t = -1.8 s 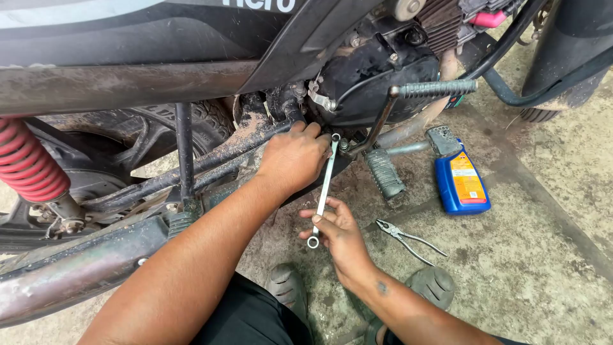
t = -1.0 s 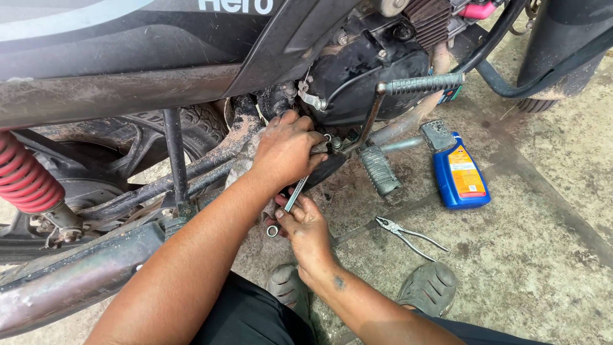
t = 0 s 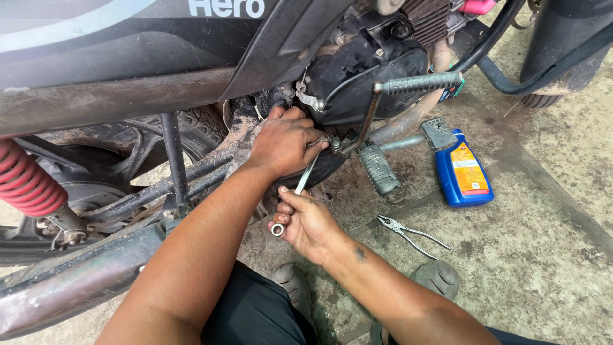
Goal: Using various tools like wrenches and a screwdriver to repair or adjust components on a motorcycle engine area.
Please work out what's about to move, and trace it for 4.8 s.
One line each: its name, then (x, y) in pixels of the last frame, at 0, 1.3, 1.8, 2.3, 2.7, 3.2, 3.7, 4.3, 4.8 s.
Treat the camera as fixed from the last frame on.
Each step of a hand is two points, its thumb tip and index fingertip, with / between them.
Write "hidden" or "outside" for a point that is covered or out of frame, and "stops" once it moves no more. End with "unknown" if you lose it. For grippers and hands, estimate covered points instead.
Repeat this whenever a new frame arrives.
silver ring wrench: (303, 183) (278, 180) (345, 176) (304, 186) (280, 178) (359, 164) (283, 178) (350, 171) (278, 180)
dirty grey rag: (241, 161) (233, 151) (235, 156) (240, 174) (232, 152) (243, 184) (229, 155) (235, 172) (226, 157)
left hand: (327, 148)/(319, 140) (313, 146)/(313, 136) (314, 145)/(310, 135) (301, 143)/(317, 134) (298, 141)/(318, 136) (297, 146)/(315, 134) stops
right hand: (283, 189)/(289, 198) (258, 190)/(260, 187) (355, 188)/(350, 198) (290, 211)/(290, 211) (262, 196)/(260, 195) (375, 175)/(356, 173) (264, 192)/(268, 186) (351, 176)/(339, 178) (270, 182)/(266, 185)

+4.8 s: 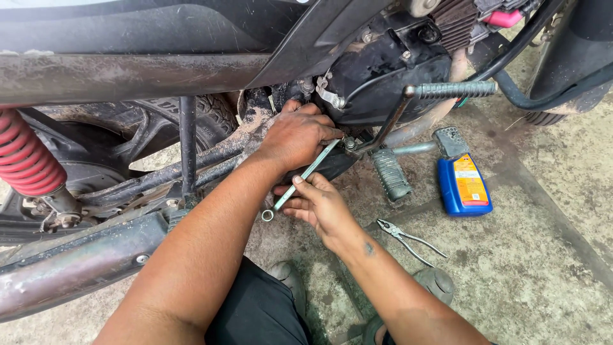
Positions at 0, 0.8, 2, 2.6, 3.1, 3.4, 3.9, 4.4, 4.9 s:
silver ring wrench: (304, 176) (304, 174) (319, 187) (331, 182) (396, 169) (330, 185) (397, 167) (340, 190) (403, 167)
dirty grey rag: (254, 149) (254, 146) (265, 173) (263, 167) (263, 159) (268, 165) (267, 163) (266, 167) (283, 194)
left hand: (323, 147)/(342, 138) (319, 147)/(341, 138) (322, 148)/(342, 140) (324, 143)/(344, 137) (325, 148)/(345, 138) (326, 145)/(343, 138) (327, 145)/(348, 135) (324, 146)/(346, 137) (325, 133)/(351, 105)
right hand: (296, 178)/(291, 181) (295, 182)/(292, 184) (299, 246)/(295, 221) (306, 232)/(306, 219) (440, 176)/(415, 186) (307, 237)/(311, 223) (438, 176)/(421, 193) (320, 245)/(322, 226) (441, 189)/(426, 195)

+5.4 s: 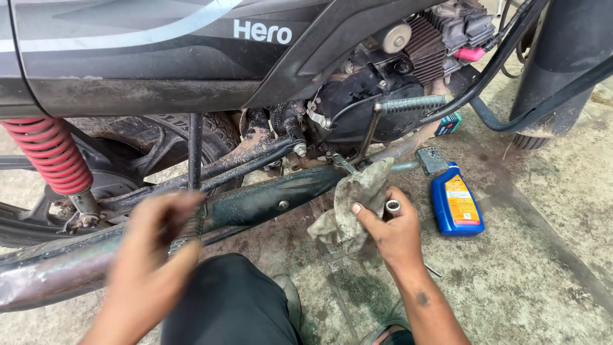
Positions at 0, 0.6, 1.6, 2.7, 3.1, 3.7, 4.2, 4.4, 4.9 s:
silver ring wrench: (364, 182) (362, 185) (365, 188) (350, 182) (331, 193) (308, 193) (357, 181) (324, 192) (370, 173)
dirty grey rag: (351, 209) (357, 228) (350, 233) (309, 264) stops
left hand: (195, 247)/(193, 201) outside/(162, 330) outside/(151, 335) (305, 157)/(307, 142) (316, 160)/(325, 149) (316, 152)/(327, 151) (329, 160)/(330, 146) (323, 159)/(326, 149) (320, 162)/(329, 145)
right hand: (356, 208)/(364, 199) (360, 212)/(366, 202) (359, 208)/(365, 198) (353, 206)/(363, 214) (310, 229)/(327, 227) (274, 238)/(283, 222) (367, 201)/(359, 209) (302, 228)/(305, 221) (397, 189)/(390, 193)

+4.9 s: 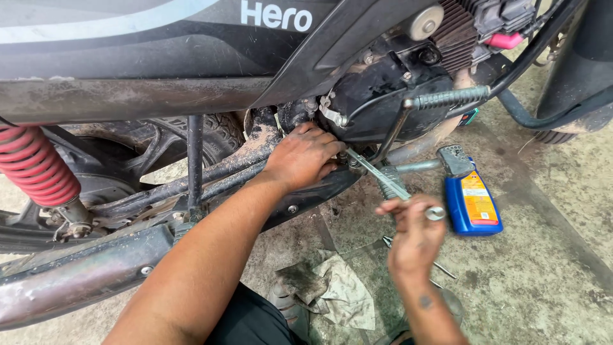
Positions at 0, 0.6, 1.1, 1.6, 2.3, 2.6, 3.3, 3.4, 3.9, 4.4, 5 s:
silver ring wrench: (388, 182) (319, 201) (352, 196) (390, 216) (358, 238) (345, 240) stops
left hand: (330, 169)/(341, 150) (331, 162)/(336, 152) (329, 162)/(337, 152) (333, 157)/(333, 149) (335, 154)/(338, 154) (327, 154)/(341, 152) (334, 157)/(337, 157) (338, 155)/(336, 156) (343, 158)/(333, 155) stops
right hand: (420, 202)/(412, 206) (297, 266)/(295, 240) (335, 248)/(346, 234) (437, 199)/(426, 215) (393, 246)/(399, 234) (427, 189)/(423, 179) (362, 158)/(368, 157) (362, 158)/(367, 157) (361, 159)/(367, 157) (365, 160)/(375, 151) (179, 221)/(155, 188)

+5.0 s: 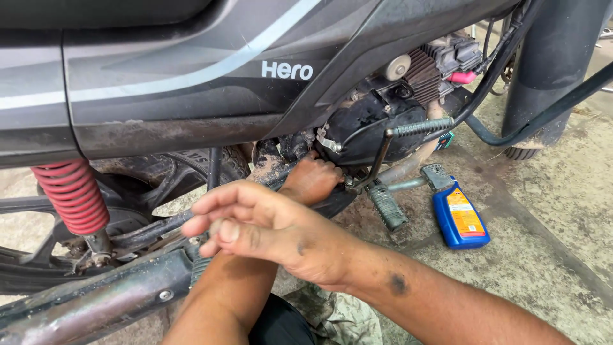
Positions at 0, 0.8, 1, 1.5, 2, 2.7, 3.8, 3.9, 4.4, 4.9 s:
small black ring seal: hidden hidden hidden (391, 192) (390, 151) (388, 102) stops
left hand: (338, 182)/(331, 178) (328, 176)/(334, 176) (327, 175)/(330, 175) (326, 179)/(332, 177) (335, 181)/(330, 180) (334, 181)/(328, 177) (321, 175)/(327, 174) (321, 175)/(327, 174) (331, 174)/(326, 173) (332, 177)/(325, 172)
right hand: (223, 225)/(195, 205) (103, 235)/(83, 232) (187, 211)/(163, 218) (399, 190)/(379, 179) (404, 102)/(401, 86) (387, 171)/(393, 162) (351, 176)/(354, 174) stops

